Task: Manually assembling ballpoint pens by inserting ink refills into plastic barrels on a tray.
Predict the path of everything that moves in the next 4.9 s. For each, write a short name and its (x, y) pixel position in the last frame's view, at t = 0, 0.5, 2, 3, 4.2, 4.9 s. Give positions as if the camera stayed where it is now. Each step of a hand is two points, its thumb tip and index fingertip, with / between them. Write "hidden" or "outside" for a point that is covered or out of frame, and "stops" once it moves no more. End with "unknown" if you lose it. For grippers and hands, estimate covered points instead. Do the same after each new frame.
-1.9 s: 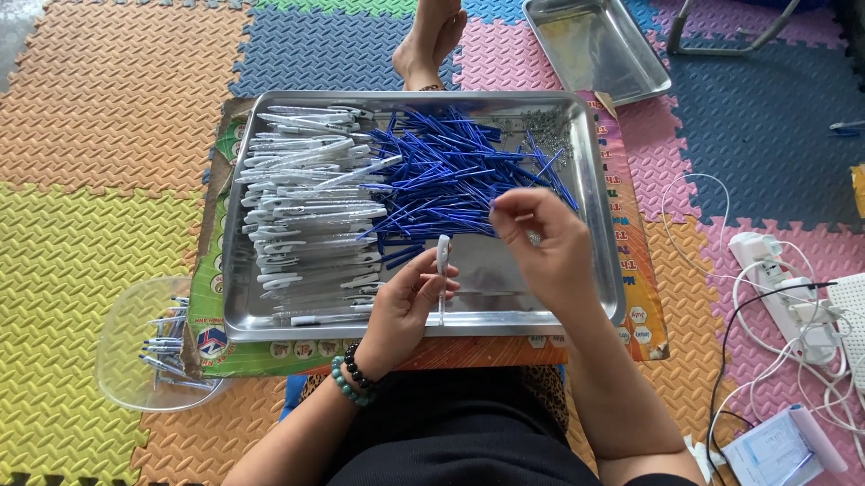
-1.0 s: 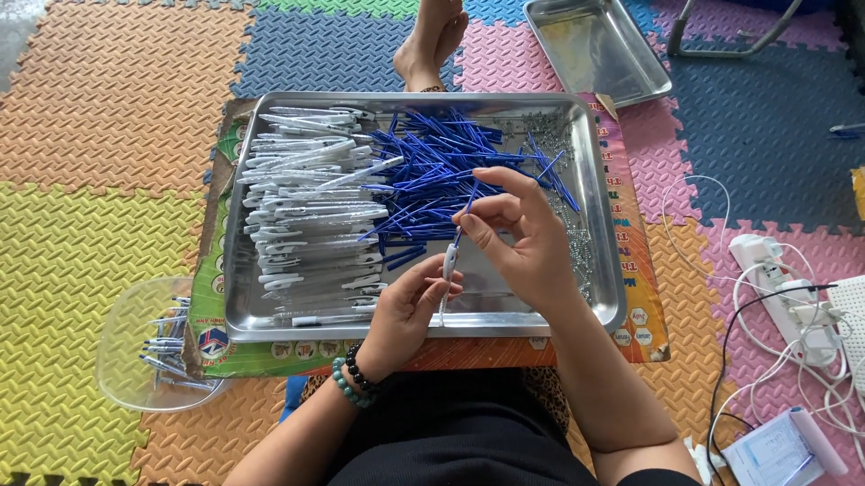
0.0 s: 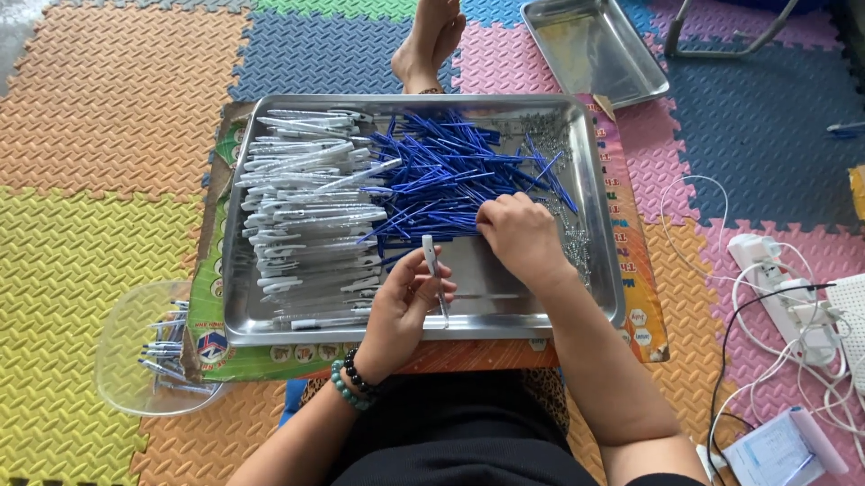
left hand: (435, 280)/(437, 245) (430, 278)/(432, 245) (444, 288)/(451, 256) (447, 289)/(453, 255) (444, 288)/(450, 254) (445, 287)/(454, 260)
right hand: (483, 226)/(487, 224) (472, 218)/(473, 216) (472, 239)/(472, 237) (467, 238)/(458, 220) (462, 235)/(452, 226) (461, 246)/(456, 241)

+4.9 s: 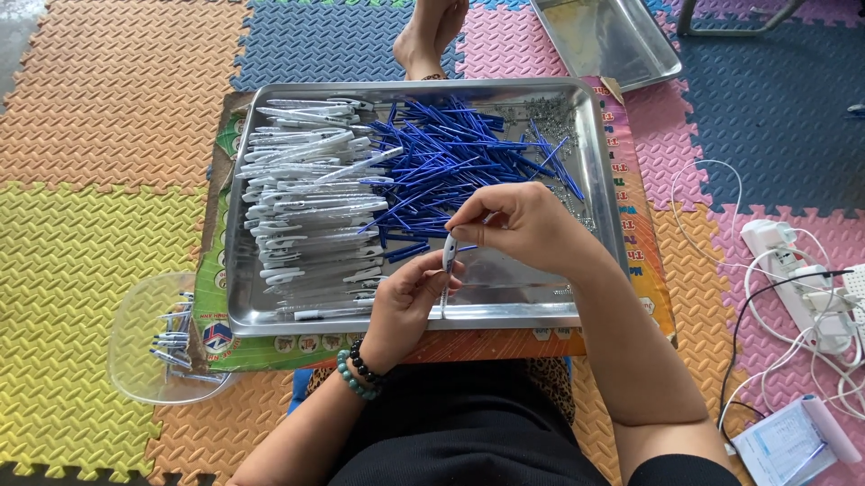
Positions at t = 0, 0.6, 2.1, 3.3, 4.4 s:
white and clear pen barrel: (333, 313) hidden (332, 314) (461, 256) (470, 267)
left hand: (445, 276)/(453, 249) (376, 274)/(382, 247) (313, 321)/(309, 313) (474, 256)/(471, 237) (487, 273)/(485, 247)
right hand: (460, 235)/(454, 230) (483, 210)/(482, 201) (524, 229)/(518, 223) (491, 255)/(490, 251) (493, 241)/(493, 235)

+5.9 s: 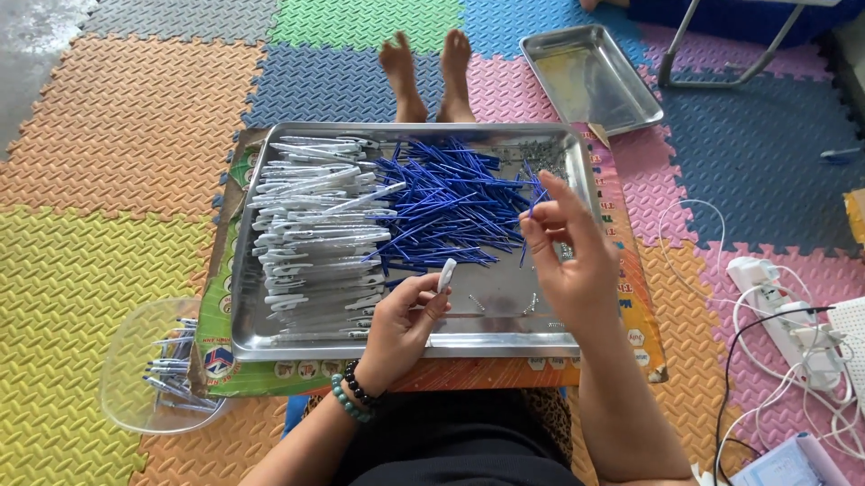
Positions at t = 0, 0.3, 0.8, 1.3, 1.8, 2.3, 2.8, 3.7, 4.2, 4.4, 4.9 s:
white and clear pen barrel: (439, 297) (442, 300) (448, 298) (445, 298) (430, 286) (430, 281) (434, 281) (444, 294) stops
blue ink refill: (528, 227) (522, 223) (477, 241) (478, 240) hidden hidden hidden hidden hidden hidden hidden
left hand: (444, 299)/(448, 275) (446, 301)/(451, 277) (451, 303)/(457, 277) (450, 303)/(454, 278) (431, 291)/(432, 265) (423, 282)/(420, 249) (437, 288)/(427, 249) (447, 305)/(447, 261) stops
right hand: (527, 223)/(544, 177) (520, 225)/(547, 186) (479, 241)/(496, 202) (477, 246)/(493, 208) (477, 229)/(475, 226) (457, 236)/(449, 227) (467, 231)/(460, 224) (458, 247)/(453, 213) (463, 244)/(455, 228) (468, 244)/(461, 229) (473, 245)/(460, 240)

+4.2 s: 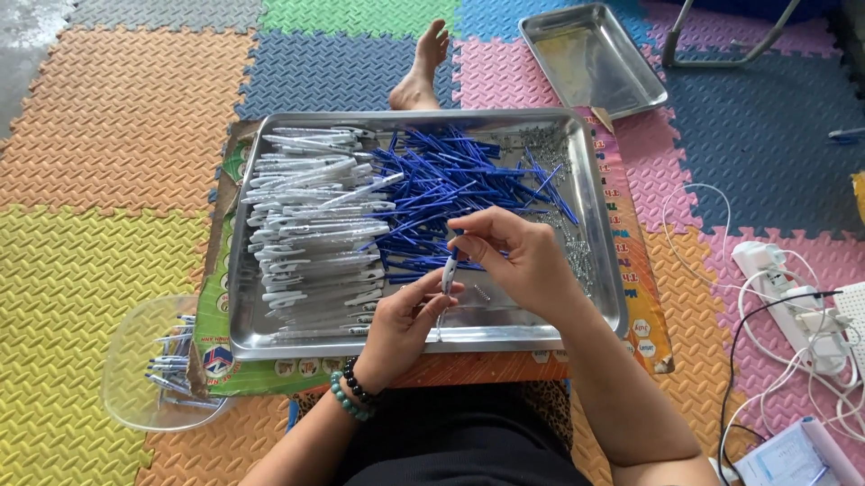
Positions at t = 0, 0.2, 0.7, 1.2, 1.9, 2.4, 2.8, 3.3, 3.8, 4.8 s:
white and clear pen barrel: (445, 293) (445, 294) (443, 293) (440, 288) (445, 280) (128, 303) (176, 339) hidden hidden hidden
white and clear pen barrel: hidden hidden hidden hidden hidden (340, 332) (340, 332) (340, 332) (347, 330) (443, 291)
left hand: (444, 300)/(450, 262) (444, 301)/(451, 261) (442, 301)/(450, 262) (438, 296)/(449, 271) (442, 293)/(452, 268) (145, 310)/(97, 284) (180, 350)/(139, 337) (303, 300)/(294, 275) (351, 313)/(353, 294) (438, 294)/(422, 241)
right hand: (461, 240)/(453, 224) (466, 240)/(459, 224) (471, 241)/(458, 236) (464, 246)/(459, 250) (470, 245)/(458, 238) (472, 300)/(477, 284) (482, 296)/(485, 292) (484, 298)/(486, 295) (485, 295)/(487, 290) (493, 272)/(496, 255)

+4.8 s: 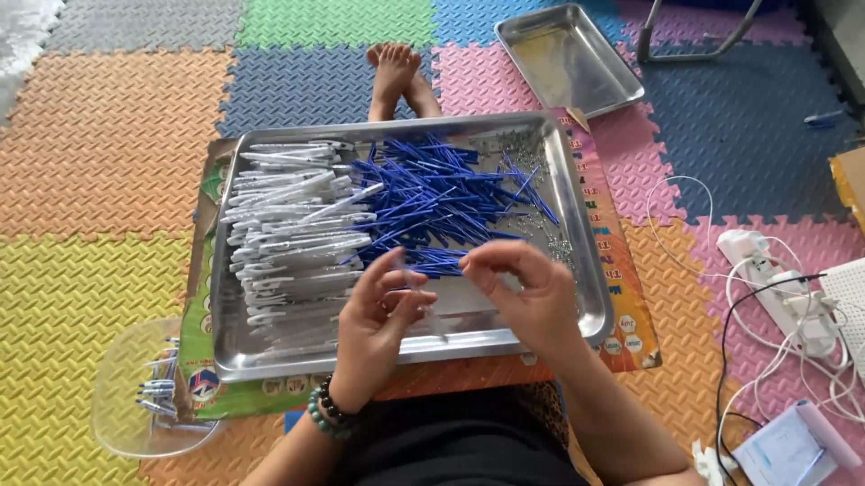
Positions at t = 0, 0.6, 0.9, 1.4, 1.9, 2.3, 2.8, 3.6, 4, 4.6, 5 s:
white and clear pen barrel: (422, 300) (434, 302) (445, 308) (448, 311) (451, 321) (447, 318) (437, 318) (424, 304) stops
blue ink refill: hidden hidden hidden hidden hidden hidden hidden hidden (442, 220) (436, 246) hidden
left hand: (417, 302)/(398, 250) (426, 323)/(424, 304) (440, 325)/(449, 302) (443, 330)/(452, 308) (446, 335)/(456, 312) (444, 334)/(455, 309) (438, 331)/(443, 311) (429, 317)/(431, 285) (432, 318)/(436, 286) (433, 319)/(437, 288) (430, 315)/(433, 280)
right hand: (469, 278)/(471, 261) (482, 288)/(489, 271) (475, 289)/(482, 272) (465, 291)/(470, 274) (479, 305)/(486, 288) (474, 301)/(478, 285) (420, 236)/(417, 231) (439, 203)/(434, 191) (442, 236)/(440, 219) (438, 263)/(433, 237) (508, 232)/(508, 227)

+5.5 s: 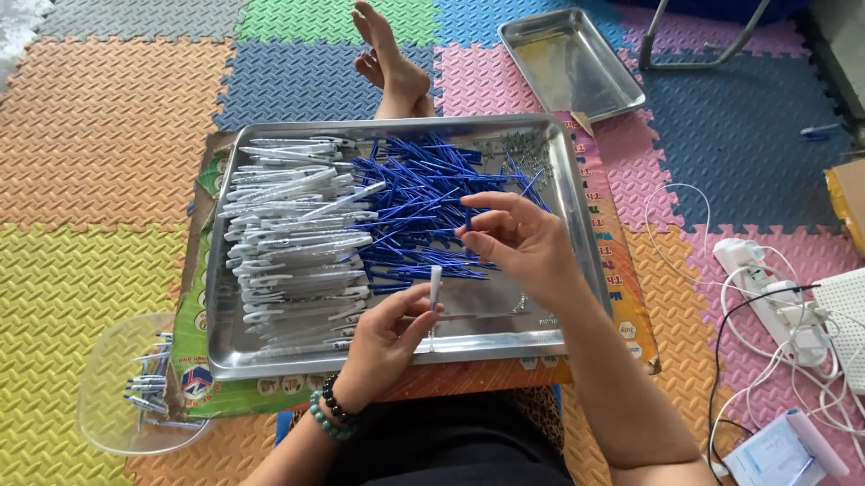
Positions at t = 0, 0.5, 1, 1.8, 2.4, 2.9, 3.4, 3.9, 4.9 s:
white and clear pen barrel: (434, 302) (437, 303) (435, 301) (433, 296) (433, 304) (434, 300) (436, 299) (85, 311) hidden
blue pen plunger: (468, 220) (454, 242) (447, 254) hidden hidden hidden hidden hidden hidden
left hand: (435, 323)/(436, 284) (439, 319)/(443, 279) (435, 315)/(440, 274) (432, 311)/(437, 276) (432, 311)/(440, 277) (432, 310)/(439, 277) (430, 312)/(440, 280) (115, 329)/(92, 306) (323, 352)/(323, 336)
right hand: (468, 247)/(468, 199) (454, 247)/(460, 215) (452, 243)/(455, 228) (446, 251)/(443, 246) (444, 264)/(447, 257) (445, 261)/(444, 256) (452, 261)/(443, 253) (516, 273)/(515, 269) (517, 281)/(513, 277)

